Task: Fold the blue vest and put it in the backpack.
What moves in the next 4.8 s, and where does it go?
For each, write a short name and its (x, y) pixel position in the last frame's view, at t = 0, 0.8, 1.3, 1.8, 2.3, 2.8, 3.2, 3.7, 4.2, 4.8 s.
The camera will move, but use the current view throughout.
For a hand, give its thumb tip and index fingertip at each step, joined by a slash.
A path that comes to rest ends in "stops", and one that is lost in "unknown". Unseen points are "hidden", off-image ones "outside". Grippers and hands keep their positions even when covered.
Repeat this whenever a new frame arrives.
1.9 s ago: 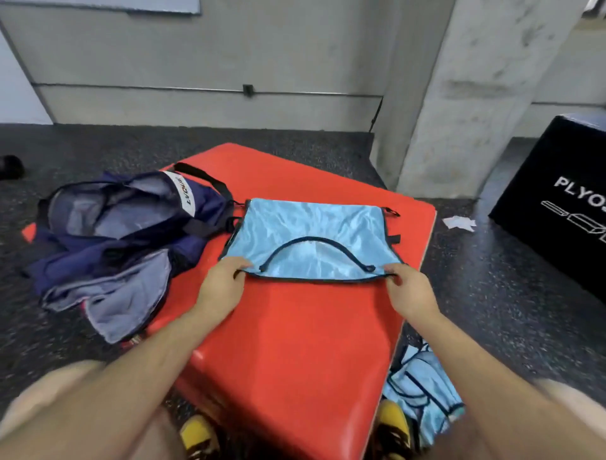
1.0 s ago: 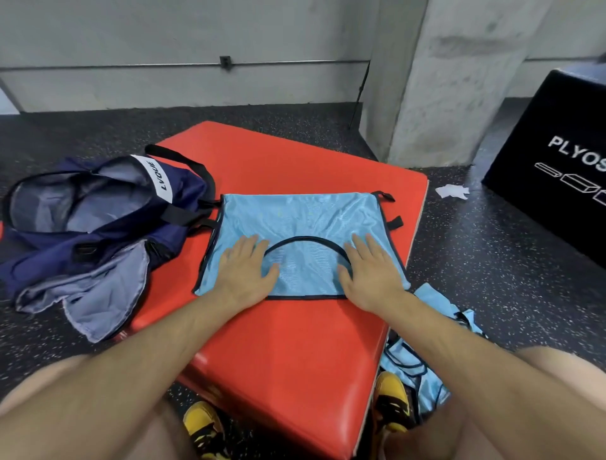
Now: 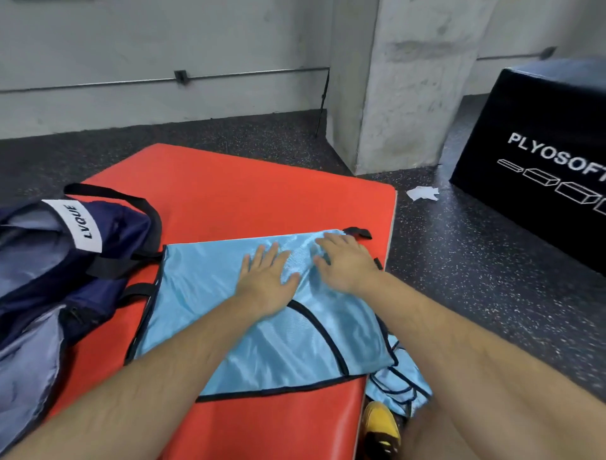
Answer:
light blue vest with black trim: (265, 313) (265, 313) (272, 311) (275, 273) (281, 274) (263, 295) (260, 299) (260, 299) (259, 308) (261, 301)
left hand: (296, 271)/(286, 248) (341, 255)/(337, 233) (313, 261)/(318, 239) (294, 231)/(280, 216) (251, 262)/(252, 239) (233, 306)/(207, 284) (240, 365)/(238, 324) (220, 384)/(238, 344) (162, 429)/(177, 404) (167, 400)/(177, 384)
right hand: (317, 256)/(319, 237) (348, 242)/(355, 223) (317, 256)/(323, 239) (303, 244)/(308, 224) (251, 270)/(263, 245) (243, 315)/(246, 288) (250, 368)/(252, 327) (308, 387)/(295, 342) (352, 388)/(340, 374) (355, 376)/(342, 370)

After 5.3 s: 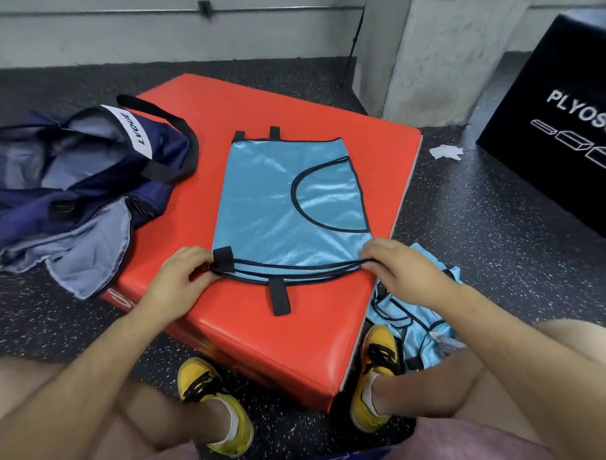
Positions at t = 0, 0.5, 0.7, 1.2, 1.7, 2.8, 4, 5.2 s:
light blue vest with black trim: (290, 209) (290, 205) (291, 202) (293, 211) (295, 209) (300, 218) (295, 220) (270, 241)
left hand: (220, 274)/(222, 262) (220, 267)/(222, 261) (219, 265)/(223, 257) (212, 236)/(215, 236) (211, 237)/(214, 237) (216, 195)/(226, 180) (235, 188)/(239, 182) (269, 189)/(257, 170)
right hand: (363, 263)/(361, 263) (372, 259)/(357, 245) (371, 256)/(356, 240) (368, 250)/(353, 256) (360, 244)/(359, 247) (379, 188)/(362, 174) (305, 182)/(289, 157) (294, 185)/(302, 169)

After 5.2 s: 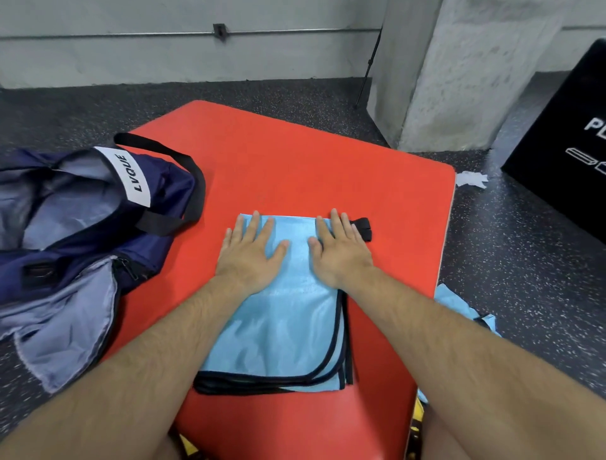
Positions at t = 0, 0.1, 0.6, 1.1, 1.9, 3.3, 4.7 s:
light blue vest with black trim: (284, 304) (283, 302) (281, 297) (281, 297) (280, 305) (287, 284) (290, 274)
left hand: (285, 242)/(270, 217) (284, 244)/(269, 219) (259, 297)/(247, 263) (270, 335)/(267, 293) (262, 385)/(272, 361) (221, 253)/(244, 260) (282, 259)/(280, 247)
right hand: (314, 238)/(322, 217) (313, 238)/(322, 213) (301, 295)/(307, 262) (292, 345)/(294, 301) (315, 379)/(321, 359) (333, 254)/(316, 260) (293, 280)/(309, 265)

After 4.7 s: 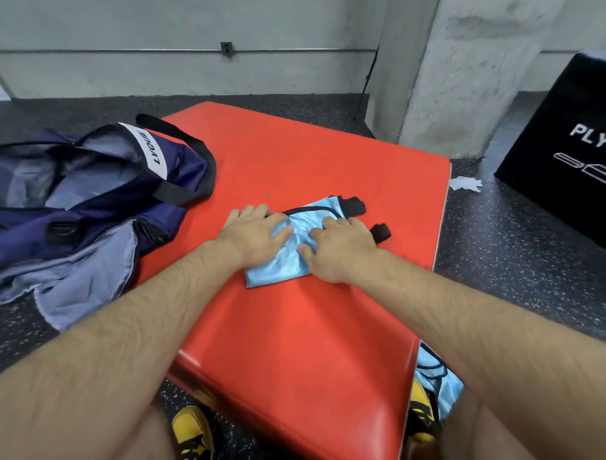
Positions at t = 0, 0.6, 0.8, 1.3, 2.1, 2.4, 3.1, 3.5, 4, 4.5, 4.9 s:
light blue vest with black trim: (297, 242) (315, 253) (315, 254) (317, 258) (319, 248) (322, 252) (330, 257) (322, 255) (321, 257) (310, 262) (205, 198)
left hand: (291, 226)/(288, 219) (300, 255)/(303, 229) (306, 256)/(304, 232) (299, 276)/(299, 236) (309, 281)/(304, 274) (294, 268)/(285, 260) (325, 260)/(323, 228) (319, 251)/(319, 219) (288, 252)/(291, 230) (279, 252)/(286, 242) (170, 190)/(174, 167)
right hand: (302, 242)/(315, 234) (318, 264)/(314, 234) (320, 269)/(315, 236) (339, 289)/(328, 250) (354, 284)/(344, 270) (355, 260)/(357, 250) (354, 240)/(344, 219) (329, 251)/(327, 222) (352, 260)/(346, 243) (344, 249)/(332, 239) (263, 188)/(247, 170)

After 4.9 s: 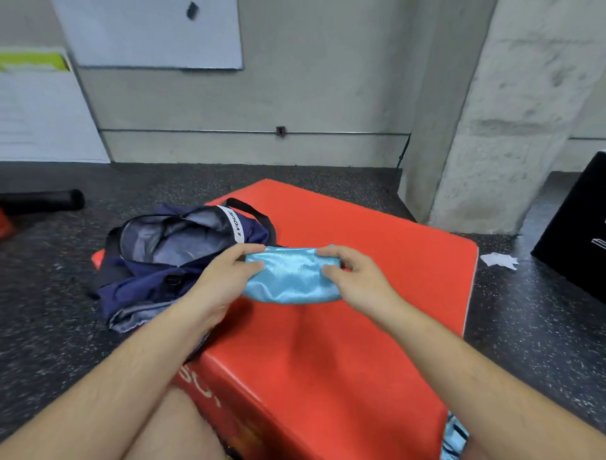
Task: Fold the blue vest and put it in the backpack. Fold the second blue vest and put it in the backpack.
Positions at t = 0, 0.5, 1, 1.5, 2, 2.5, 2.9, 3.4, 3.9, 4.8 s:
light blue vest with black trim: (292, 275) (164, 196) (183, 250) (191, 240) (190, 232) (193, 238) stops
left hand: (266, 266)/(268, 250) (130, 192)/(136, 178) (164, 249)/(173, 242) (190, 254)/(190, 237) (191, 242)/(192, 236) (290, 233)/(288, 230) (473, 288)/(468, 276) (536, 399)/(529, 392) (512, 456)/(507, 450) outside
right hand: (325, 268)/(315, 254) (196, 190)/(185, 180) (198, 254)/(205, 247) (200, 259)/(201, 240) (202, 249)/(203, 235) (301, 237)/(301, 228) (488, 288)/(491, 278) (576, 429)/(577, 420) outside outside

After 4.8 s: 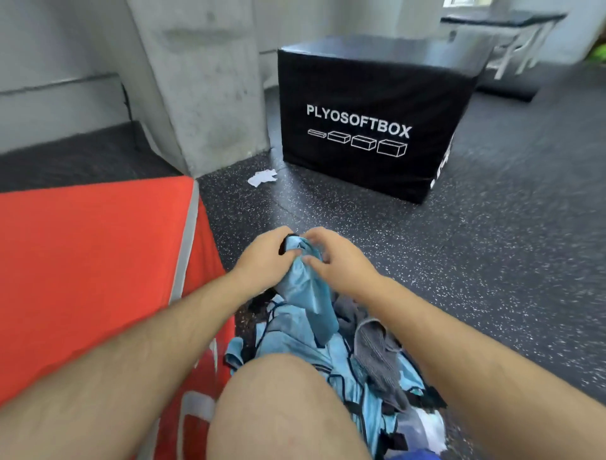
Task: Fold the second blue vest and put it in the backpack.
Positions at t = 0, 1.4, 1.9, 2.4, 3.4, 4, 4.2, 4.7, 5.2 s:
light blue vest with black trim: (307, 285) outside outside outside hidden outside outside outside outside
left hand: (300, 250)/(293, 247) outside outside outside unknown
right hand: (304, 256)/(302, 239) outside outside outside outside outside unknown

